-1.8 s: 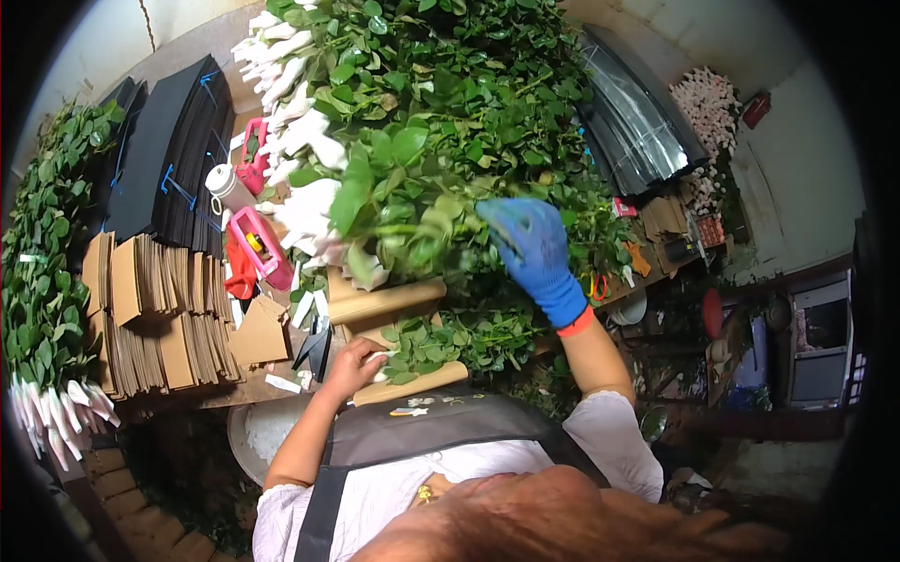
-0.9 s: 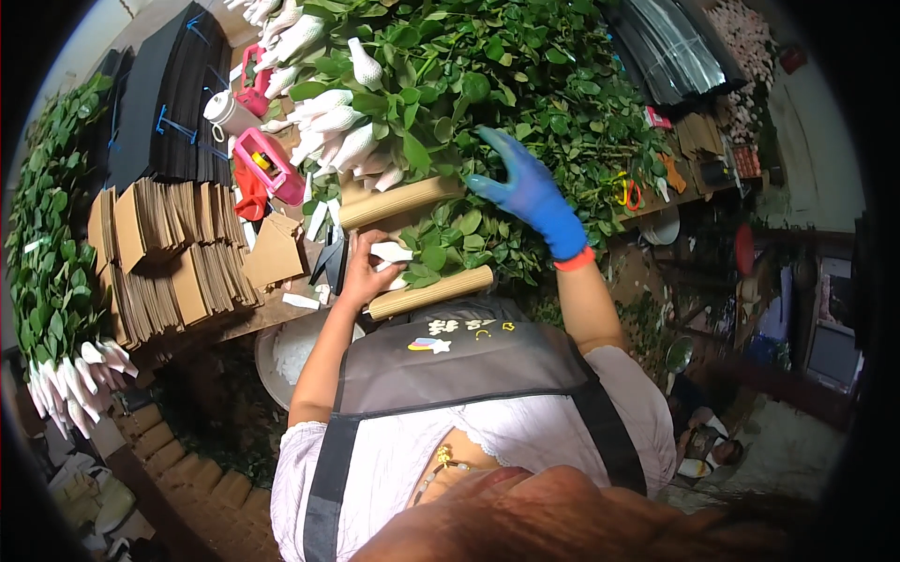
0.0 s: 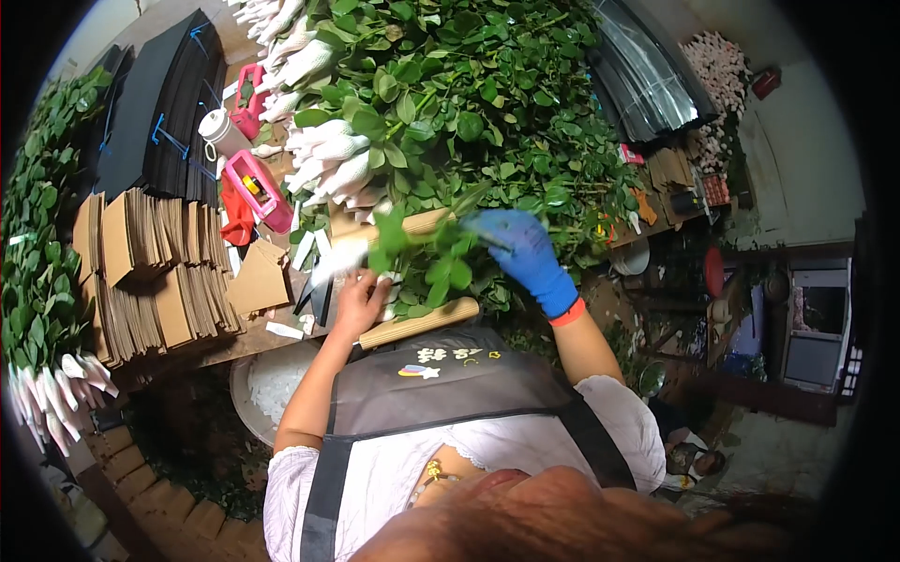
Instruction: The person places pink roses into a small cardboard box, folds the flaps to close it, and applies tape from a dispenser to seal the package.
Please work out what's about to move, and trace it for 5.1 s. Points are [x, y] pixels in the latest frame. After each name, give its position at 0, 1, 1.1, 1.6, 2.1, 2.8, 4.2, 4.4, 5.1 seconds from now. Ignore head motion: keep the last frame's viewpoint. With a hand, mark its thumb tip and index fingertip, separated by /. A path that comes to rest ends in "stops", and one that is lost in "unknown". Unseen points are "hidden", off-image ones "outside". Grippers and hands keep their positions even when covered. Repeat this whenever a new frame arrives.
bunch of leafy net-capped roses: [415, 157] [417, 132] [414, 107] [444, 146] [427, 159] stops
long-stemmed pink rose: [422, 244] [436, 264] stops
long-stemmed pink rose: hidden hidden hidden hidden hidden [445, 39] [395, 256] [404, 249] [399, 256]
white foam net sleeve: hidden hidden hidden hidden hidden [350, 58] [364, 264] [322, 279] [322, 296]
white foam net sleeve: [339, 261] [382, 277] stops
left hand: [384, 289]/[379, 268] [390, 279]/[380, 259] [388, 276]/[378, 259] [384, 277]/[377, 265] [382, 276]/[375, 264] [385, 275]/[379, 265] [346, 272]/[353, 280] [336, 277]/[332, 277] [324, 286]/[324, 295]
right hand: [488, 244]/[467, 225] [467, 71]/[450, 53] [463, 75]/[447, 59] [512, 129]/[503, 121] [485, 136]/[485, 120] [510, 56]/[504, 38] [415, 264]/[416, 245] [418, 262]/[417, 246] [415, 275]/[413, 250]

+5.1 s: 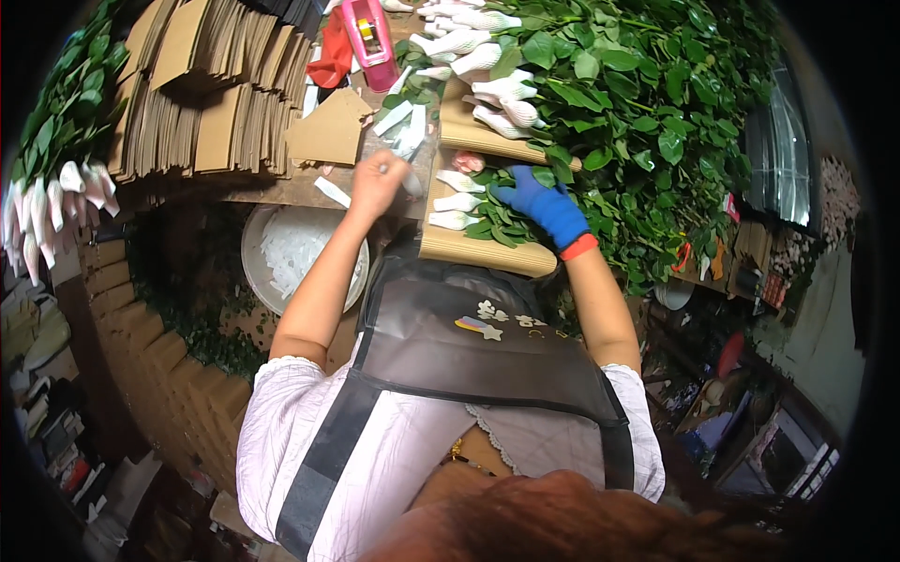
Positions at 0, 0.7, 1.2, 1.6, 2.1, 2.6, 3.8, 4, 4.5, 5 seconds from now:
white foam net sleeve: [394, 171] [392, 182] [376, 197] [434, 206] [310, 254] hidden hidden hidden hidden hidden
white foam net sleeve: [458, 181] [403, 205] [387, 196] [434, 206] [310, 254] hidden hidden hidden hidden hidden
white foam net sleeve: [456, 202] [456, 202] [383, 218] [436, 205] [311, 254] hidden hidden hidden hidden hidden
white foam net sleeve: [451, 221] [451, 221] [451, 221] [455, 214] [312, 257] hidden hidden hidden hidden hidden
left hand: [401, 163]/[397, 172] [413, 177]/[405, 180] [391, 198]/[382, 204] [455, 208]/[441, 216] [342, 256]/[332, 243] [461, 234]/[450, 167] [468, 205]/[461, 173] [469, 195]/[459, 178] [467, 192]/[449, 160] [460, 177]/[439, 143]
right hand: [498, 197]/[506, 171] [494, 201]/[509, 169] [503, 205]/[510, 168] [484, 221]/[491, 216] [488, 220]/[492, 220] [489, 214]/[499, 205] [487, 195]/[490, 188] [487, 201]/[491, 182] [475, 182]/[484, 176] [474, 168]/[488, 162]

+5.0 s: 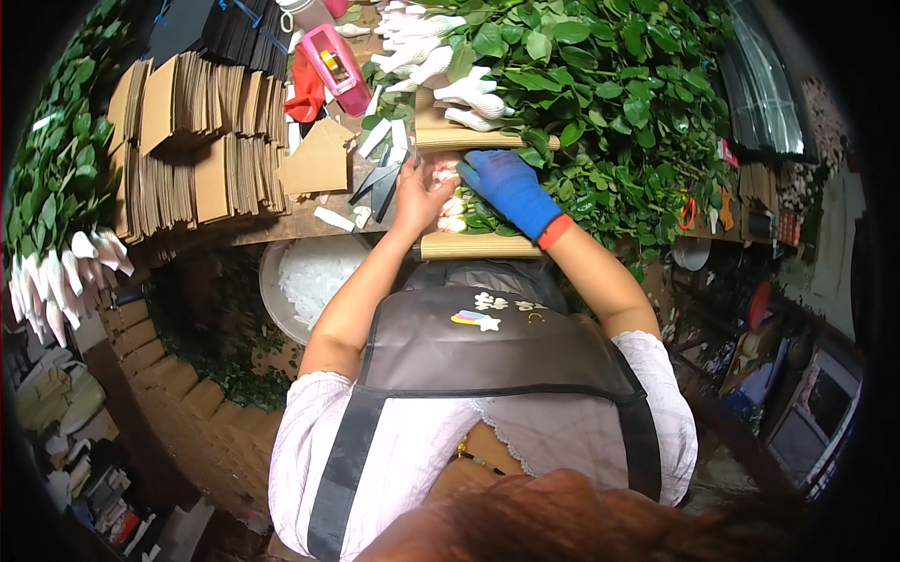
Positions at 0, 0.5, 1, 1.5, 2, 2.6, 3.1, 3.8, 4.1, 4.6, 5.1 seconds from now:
curled corrugated cardboard sheet: [471, 138] [471, 138] [471, 138] [471, 138] [471, 138] [478, 133] [490, 125] [497, 254] [497, 246] [487, 220] [487, 207]
bunch of leafy net-capped roses: [565, 98] [565, 98] [565, 98] [570, 68] [571, 53] [571, 53] [571, 53] hidden hidden hidden hidden
long-stemmed pink rose: [478, 171] [481, 174] [502, 169] [502, 169] [502, 169] [502, 169] hidden hidden hidden hidden hidden
left hand: [450, 183]/[423, 155] [455, 188]/[439, 171] [451, 186]/[438, 172] [452, 186]/[437, 162] [453, 190]/[441, 168] [451, 193]/[439, 168] [448, 189]/[438, 164] [443, 182]/[439, 153] [473, 208]/[472, 182] [482, 219]/[500, 177] [491, 216]/[499, 178]
right hand: [459, 171]/[472, 162] [465, 176]/[468, 169] [568, 145]/[557, 131] [587, 117]/[579, 99] [569, 139]/[557, 126] [570, 135]/[559, 124] [605, 128]/[605, 120] [513, 198]/[508, 172] [505, 216]/[498, 180] [494, 251]/[483, 219] [470, 147]/[470, 129]

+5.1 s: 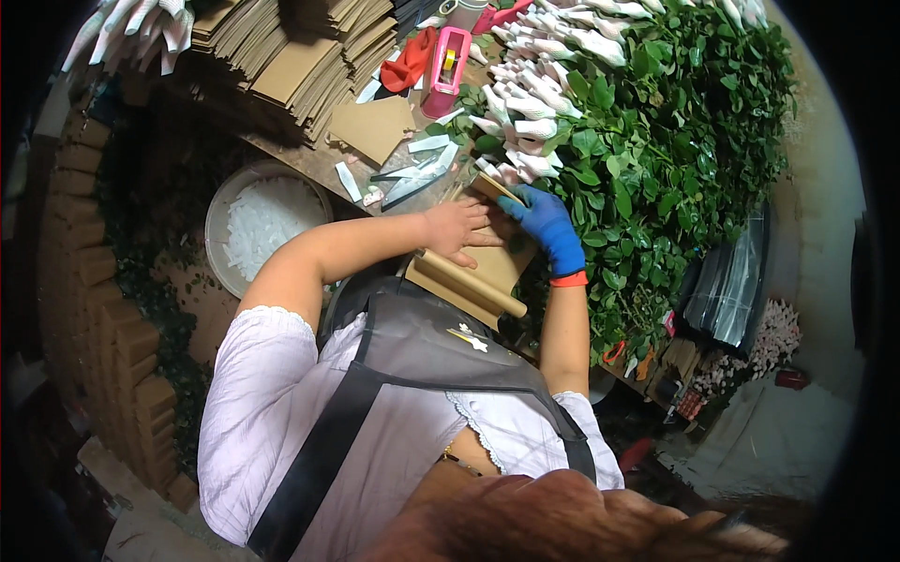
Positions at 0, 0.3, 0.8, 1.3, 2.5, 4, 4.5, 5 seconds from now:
small flat cardboard piece: [371, 128] [371, 128] [407, 152] [457, 228] [467, 227] stops
left hand: [474, 265]/[498, 240] [478, 266]/[501, 230] [474, 272]/[497, 245] [437, 212]/[449, 204] [456, 240]/[460, 234] [440, 254]/[449, 245] stops
right hand: [502, 202]/[506, 190] [386, 177]/[388, 148] [429, 183]/[437, 170] [466, 244]/[468, 260] [616, 199]/[625, 184] [609, 220]/[613, 209] [615, 229]/[622, 214] [628, 206]/[638, 190]

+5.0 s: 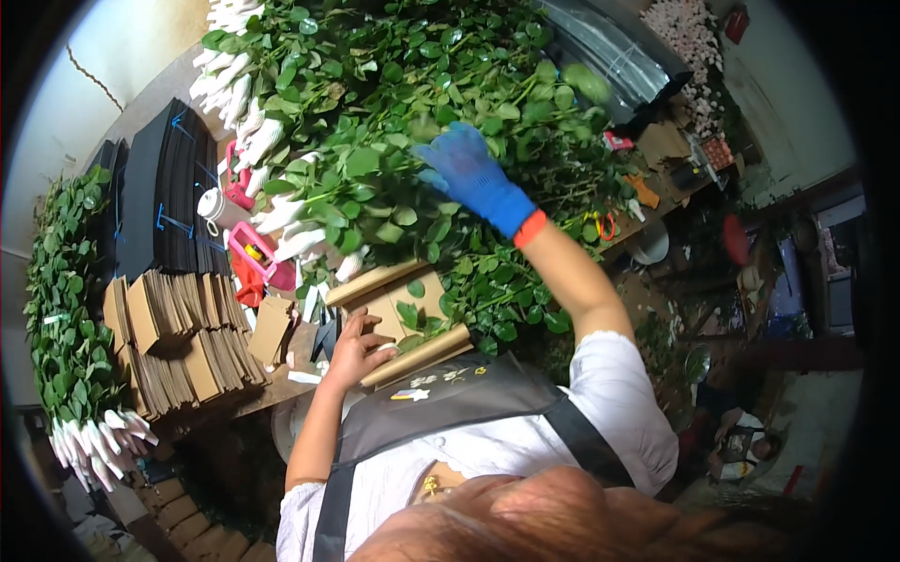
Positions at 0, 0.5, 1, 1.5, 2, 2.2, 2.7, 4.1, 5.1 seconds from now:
long-stemmed pink rose: [394, 183] [393, 243] [440, 311] stops
long-stemmed pink rose: hidden hidden hidden [419, 309] [448, 292] stops
bunch of leafy net-capped roses: hidden hidden hidden hidden [392, 162] [392, 162] [401, 152] [323, 62] [328, 104]
left hand: [393, 356]/[388, 342] [397, 356]/[387, 321] [391, 354]/[381, 328] [384, 343]/[372, 314] [393, 338]/[381, 314] [391, 337]/[381, 313] [397, 338]/[385, 314] [395, 336]/[383, 314] [390, 337]/[378, 314]
right hand: [429, 166]/[417, 147] [463, 228]/[437, 217] [448, 201]/[435, 184] [479, 262]/[451, 263] [501, 285]/[494, 273] [428, 124]/[404, 110] [448, 94]/[439, 82] [420, 72]/[398, 46] [442, 47]/[425, 35]

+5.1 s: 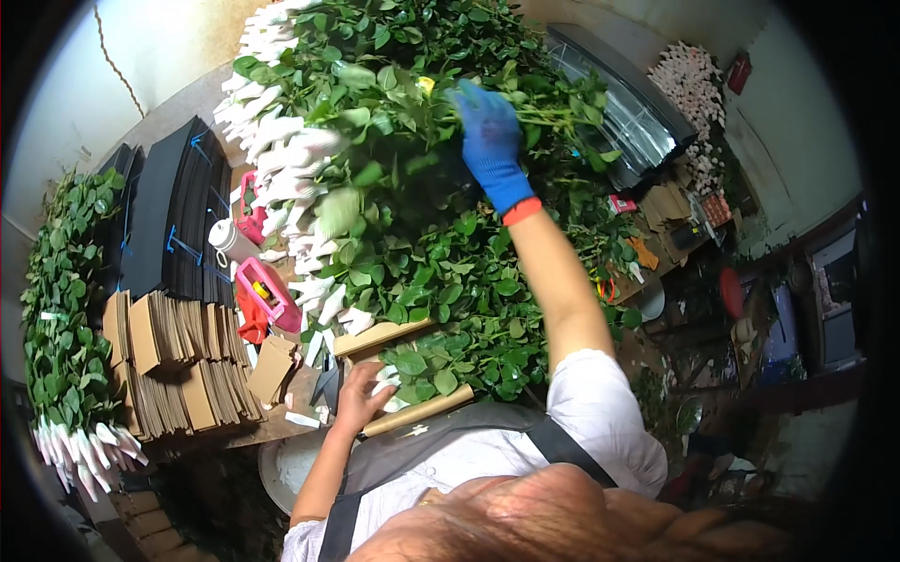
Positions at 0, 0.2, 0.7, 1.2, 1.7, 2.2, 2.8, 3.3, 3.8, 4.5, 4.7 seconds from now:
pink rose with a yellow leaf: [415, 105] [407, 107] [427, 232] [448, 320] [452, 328] [433, 348] stops
long-stemmed pink rose: hidden hidden hidden hidden hidden [424, 278] [444, 332] [420, 328] [420, 331] stops
white foam net sleeve: hidden hidden hidden hidden hidden [285, 202] [373, 356] [377, 345] [365, 361] [316, 384] [362, 376]
white foam net sleeve: hidden hidden [288, 294] [367, 360] [378, 357] hidden hidden [380, 372] stops
left hand: [392, 389]/[383, 366] [390, 390]/[382, 368] [387, 378]/[382, 364] [392, 371]/[369, 350] [391, 372]/[382, 354] [386, 372]/[376, 350] [394, 366]/[382, 349] [396, 365]/[382, 354] [350, 371]/[354, 374] [329, 372]/[329, 383] [374, 372]/[368, 380]
right hand: [468, 110]/[454, 96] [466, 84]/[453, 73] [537, 205]/[507, 182] [516, 312]/[497, 305] [507, 313]/[499, 297] [469, 311]/[456, 292] [496, 322]/[478, 309] [406, 348]/[406, 334] [415, 340]/[420, 332] [413, 350]/[417, 334] [412, 357]/[417, 337]

